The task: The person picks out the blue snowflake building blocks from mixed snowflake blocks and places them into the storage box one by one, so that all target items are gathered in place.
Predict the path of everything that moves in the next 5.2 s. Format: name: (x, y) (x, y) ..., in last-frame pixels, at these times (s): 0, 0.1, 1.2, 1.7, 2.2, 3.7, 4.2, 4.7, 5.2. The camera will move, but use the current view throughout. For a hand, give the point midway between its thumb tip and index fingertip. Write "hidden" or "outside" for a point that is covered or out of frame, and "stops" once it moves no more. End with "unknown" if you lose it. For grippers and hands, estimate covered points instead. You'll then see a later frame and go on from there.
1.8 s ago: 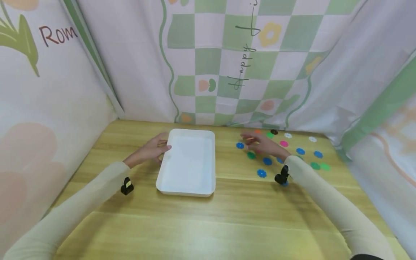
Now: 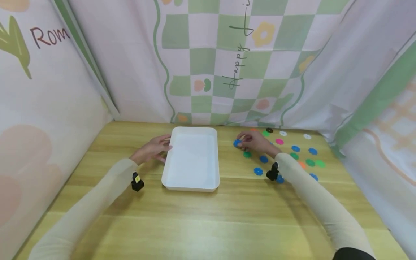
blue snowflake block: (237, 143) (237, 139) (207, 132) (192, 136) (186, 139) stops
right hand: (247, 142) (247, 139) (220, 130) (204, 135) (198, 138) (239, 133) (255, 144) (264, 160) (265, 169)

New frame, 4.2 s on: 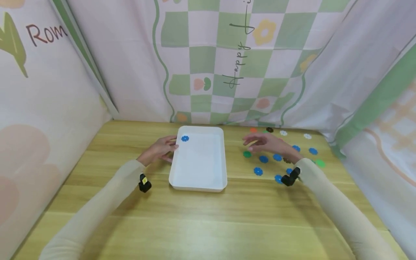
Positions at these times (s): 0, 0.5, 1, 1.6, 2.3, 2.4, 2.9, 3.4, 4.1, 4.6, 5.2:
blue snowflake block: (258, 171) (258, 171) (258, 171) (257, 168) (253, 160) (251, 155) (237, 143) (216, 138) (190, 142) (184, 145) (184, 146)
right hand: (255, 144) (264, 160) (265, 169) (264, 170) (263, 157) (262, 153) (248, 141) (228, 137) (203, 140) (196, 143) (202, 137)

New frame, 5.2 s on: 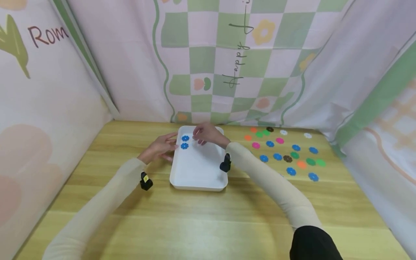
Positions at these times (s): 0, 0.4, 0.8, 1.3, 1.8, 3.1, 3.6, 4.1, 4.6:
blue snowflake block: (264, 158) (264, 158) (264, 158) (264, 158) (264, 158) (262, 157) (262, 155) (247, 142) (219, 133)
right hand: (202, 137) (216, 134) (232, 134) (252, 136) (266, 146) (270, 158) (267, 156) (255, 141) (230, 131)

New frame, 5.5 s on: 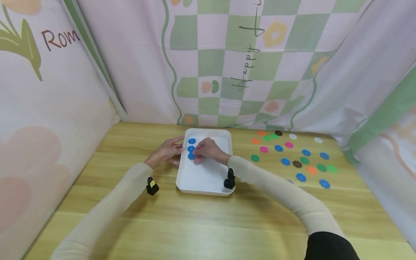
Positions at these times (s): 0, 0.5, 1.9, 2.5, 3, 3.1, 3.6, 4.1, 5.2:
blue snowflake block: (279, 148) (279, 148) (279, 148) (279, 148) (279, 148) (279, 148) (276, 147) (276, 146) (220, 143)
right hand: (202, 153) (201, 154) (270, 136) (288, 146) (288, 149) (288, 149) (286, 148) (287, 145) (232, 140)

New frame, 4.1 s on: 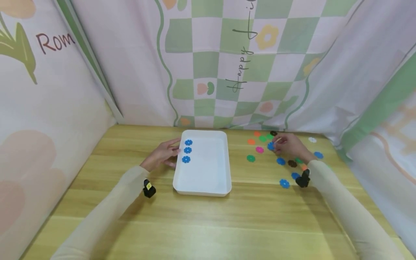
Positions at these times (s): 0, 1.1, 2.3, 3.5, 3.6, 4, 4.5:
blue snowflake block: (271, 146) (216, 143) (184, 168) stops
right hand: (282, 144) (228, 141) (195, 166) (211, 149) (215, 147) (236, 140) (260, 137)

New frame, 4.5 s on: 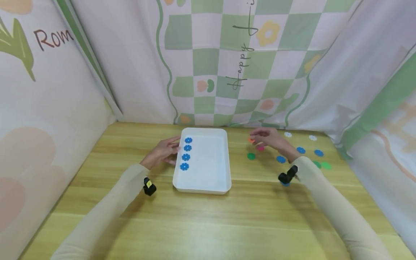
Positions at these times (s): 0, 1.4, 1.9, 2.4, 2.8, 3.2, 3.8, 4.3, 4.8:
blue snowflake block: hidden (300, 150) (300, 150) (300, 148) (299, 145) (277, 137) (238, 141) (214, 150) (193, 169)
right hand: (260, 136) (309, 147) (308, 150) (307, 150) (306, 145) (287, 137) (249, 140) (224, 149) (203, 168)

